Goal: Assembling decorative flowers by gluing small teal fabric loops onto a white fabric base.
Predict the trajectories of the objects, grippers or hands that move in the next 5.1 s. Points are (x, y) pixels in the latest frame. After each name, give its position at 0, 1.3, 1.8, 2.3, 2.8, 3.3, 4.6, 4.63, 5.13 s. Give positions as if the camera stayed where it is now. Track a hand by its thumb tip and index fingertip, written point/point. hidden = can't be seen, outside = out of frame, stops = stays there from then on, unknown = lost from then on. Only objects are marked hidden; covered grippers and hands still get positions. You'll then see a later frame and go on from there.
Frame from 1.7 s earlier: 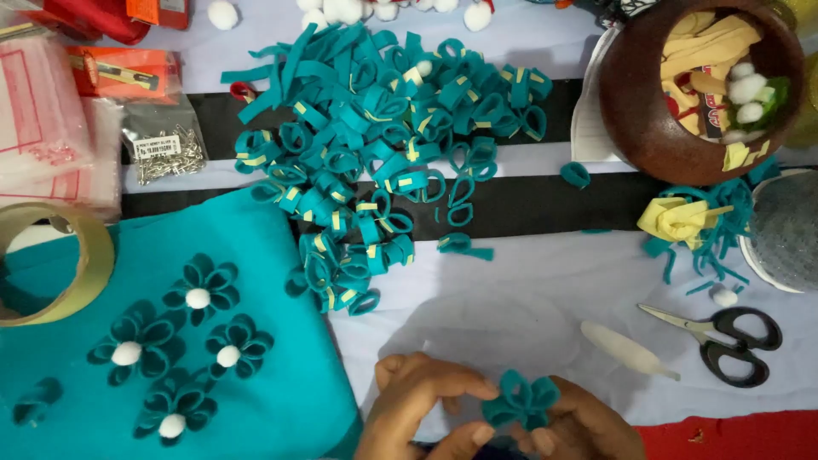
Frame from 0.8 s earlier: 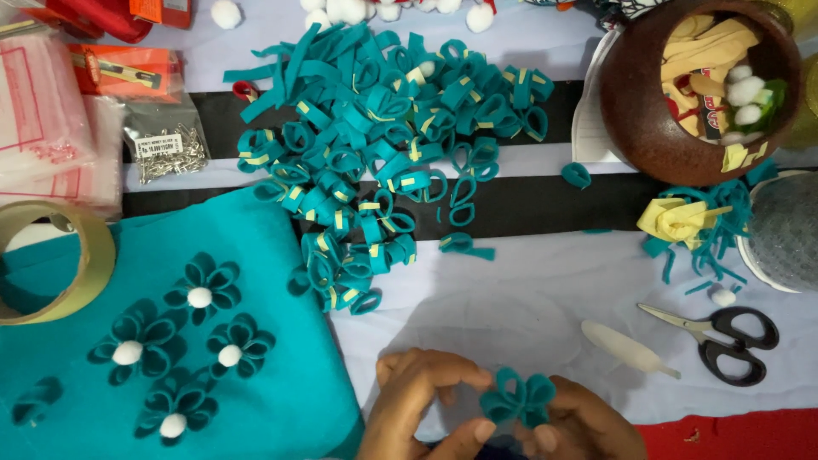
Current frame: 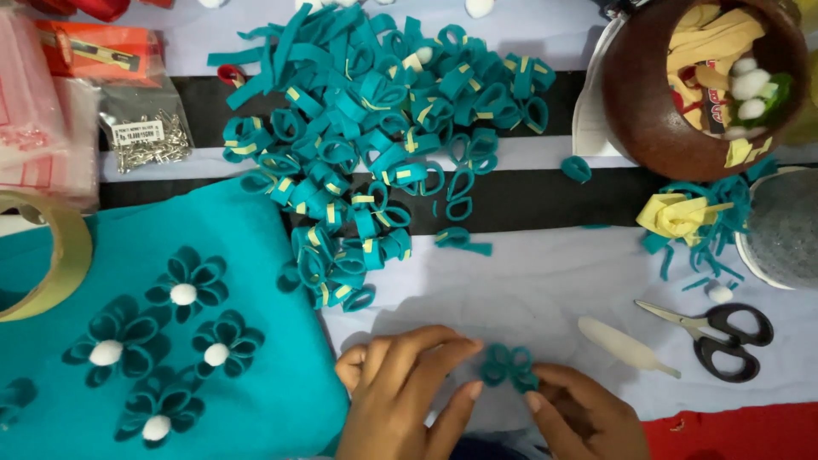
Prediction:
left hand: (476, 383)/(476, 346) (496, 386)/(483, 366) (498, 385)/(487, 364) (447, 393)/(443, 376) (435, 401)/(437, 388) (445, 381)/(446, 377) (441, 381)/(443, 380) (441, 382)/(443, 380) (445, 392)/(446, 380)
right hand: (528, 395)/(522, 381) (529, 403)/(535, 381) (529, 403)/(535, 377) (623, 448)/(634, 454) (469, 236)/(422, 243) (421, 196)/(411, 189) (475, 220)/(482, 221) (472, 221)/(480, 222) (552, 331)/(541, 319)

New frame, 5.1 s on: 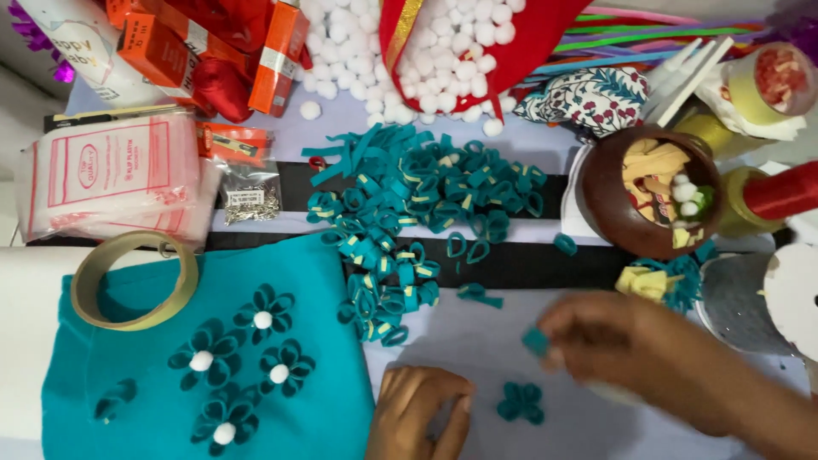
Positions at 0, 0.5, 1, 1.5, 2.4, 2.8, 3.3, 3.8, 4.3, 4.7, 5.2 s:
small teal felt loop: (536, 341) outside outside outside (531, 453) (526, 431) (518, 412) (522, 413) (521, 410) (519, 415) (507, 409)
left hand: (467, 398)/(467, 390) outside/(528, 451) (517, 459)/(518, 444) outside/(530, 454) (516, 443)/(524, 437) (493, 415)/(501, 395) (500, 412)/(503, 390) (524, 429)/(509, 389) (522, 424)/(513, 373) (518, 431)/(504, 375) (507, 430)/(492, 407)

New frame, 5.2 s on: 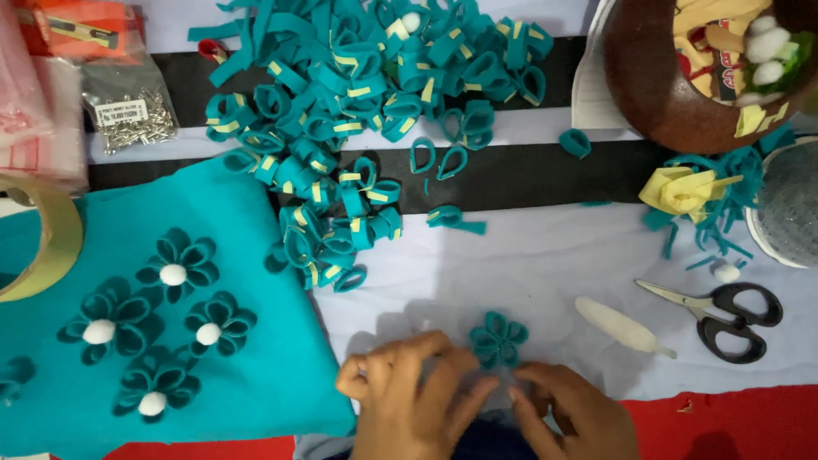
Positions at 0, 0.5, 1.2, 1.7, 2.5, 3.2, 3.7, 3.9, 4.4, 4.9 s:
small teal felt loop: (489, 355) (472, 383) hidden hidden hidden hidden hidden hidden hidden hidden
teal felt loop with yellow tape: hidden hidden hidden hidden hidden (354, 320) (295, 317) (306, 295) hidden hidden
round teal felt loop: hidden hidden hidden hidden hidden (398, 322) (456, 298) (460, 307) (443, 380) (473, 258)
left hand: (489, 379)/(471, 355) (470, 392)/(464, 388) (362, 374)/(358, 364) (260, 402)/(275, 380) (271, 378)/(287, 370) (349, 373)/(338, 307) (288, 333)/(281, 320) (303, 316)/(289, 300) (394, 426)/(382, 405) (294, 362)/(299, 347)
right hand: (516, 392)/(517, 375) (527, 381)/(518, 373) (473, 313)/(470, 296) (338, 281)/(307, 241) (272, 277)/(277, 278) (410, 302)/(402, 323) (474, 277)/(474, 306) (477, 287)/(475, 319) (481, 345)/(468, 355) (489, 267)/(488, 264)

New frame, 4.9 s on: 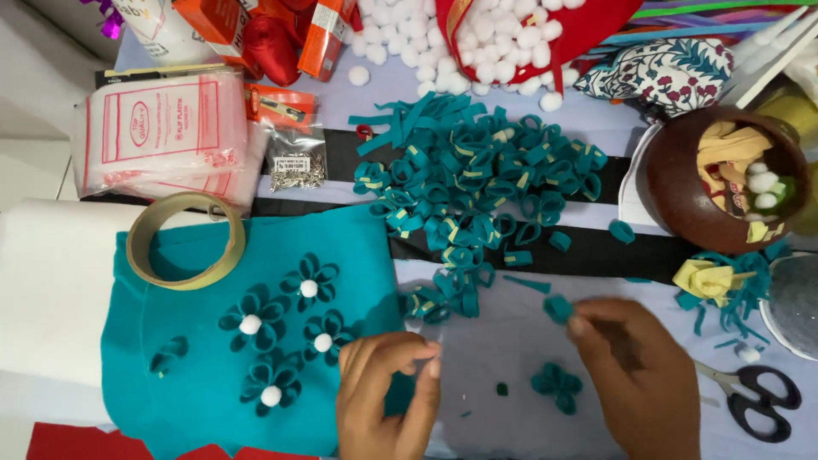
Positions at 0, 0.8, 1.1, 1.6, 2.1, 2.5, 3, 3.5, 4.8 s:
round teal felt loop: (557, 308) (523, 291) hidden hidden hidden hidden hidden hidden hidden
teal felt loop with yellow tape: hidden hidden hidden (484, 296) (618, 400) outside outside outside (554, 416)
left hand: (437, 362)/(438, 353) (453, 351)/(457, 332) (441, 341)/(448, 329) (441, 342)/(448, 331) (488, 377)/(492, 362) outside/(615, 441) outside outside/(591, 438) (544, 424)/(553, 421)
right hand: (574, 315)/(568, 314) (524, 303)/(530, 285) (522, 273)/(537, 233) (489, 307)/(484, 289) (638, 401)/(614, 390) outside outside outside (598, 439)/(588, 437)

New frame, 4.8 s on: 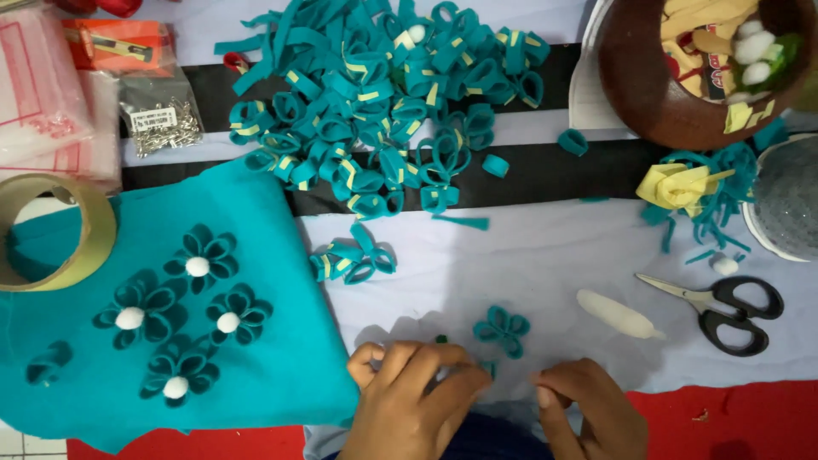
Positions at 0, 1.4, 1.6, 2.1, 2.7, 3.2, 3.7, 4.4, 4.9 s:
teal felt loop with yellow tape: (487, 371) (494, 343) (494, 343) (491, 342) (497, 384) (501, 390) (496, 384) (495, 381) (495, 377)
left hand: (476, 379)/(486, 375) (493, 361)/(477, 325) (499, 354)/(472, 331) (472, 354)/(479, 350) (498, 392)/(486, 386) (499, 397)/(496, 391) (498, 396)/(495, 392) (493, 388)/(491, 384) (491, 380)/(494, 382)
right hand: (543, 384)/(534, 383) (530, 357)/(526, 310) (527, 364)/(530, 316) (531, 367)/(529, 327) (517, 407)/(514, 396) (529, 400)/(515, 377) (520, 400)/(506, 379) (513, 390)/(502, 379) (520, 394)/(503, 380)

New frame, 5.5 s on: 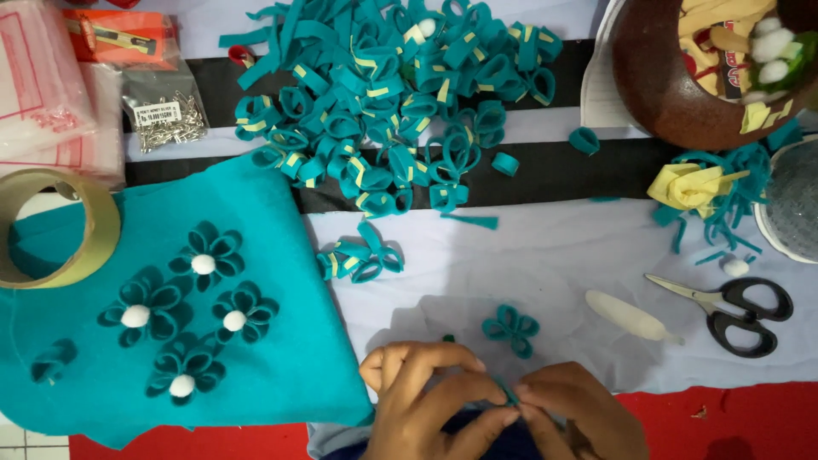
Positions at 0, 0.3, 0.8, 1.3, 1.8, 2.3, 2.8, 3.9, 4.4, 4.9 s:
teal felt loop with yellow tape: (509, 395) (509, 387) (518, 421) (518, 413) (525, 417) (523, 410) (524, 431) (526, 401) stops
left hand: (517, 406)/(499, 395) (508, 401)/(502, 389) (510, 421)/(505, 423) (512, 421)/(506, 420) (523, 428)/(518, 420) (525, 419)/(518, 413) (514, 426)/(511, 416) (527, 418)/(526, 406) (525, 416)/(520, 408) (516, 403)/(516, 412)
right hand: (523, 399)/(512, 386) (519, 396)/(514, 381) (522, 409)/(515, 408) (521, 424)/(527, 423) (532, 420)/(536, 417) (537, 420)/(531, 407) (530, 414)/(520, 405) (530, 404)/(529, 417) (534, 416)/(531, 404) (531, 423)/(530, 406)

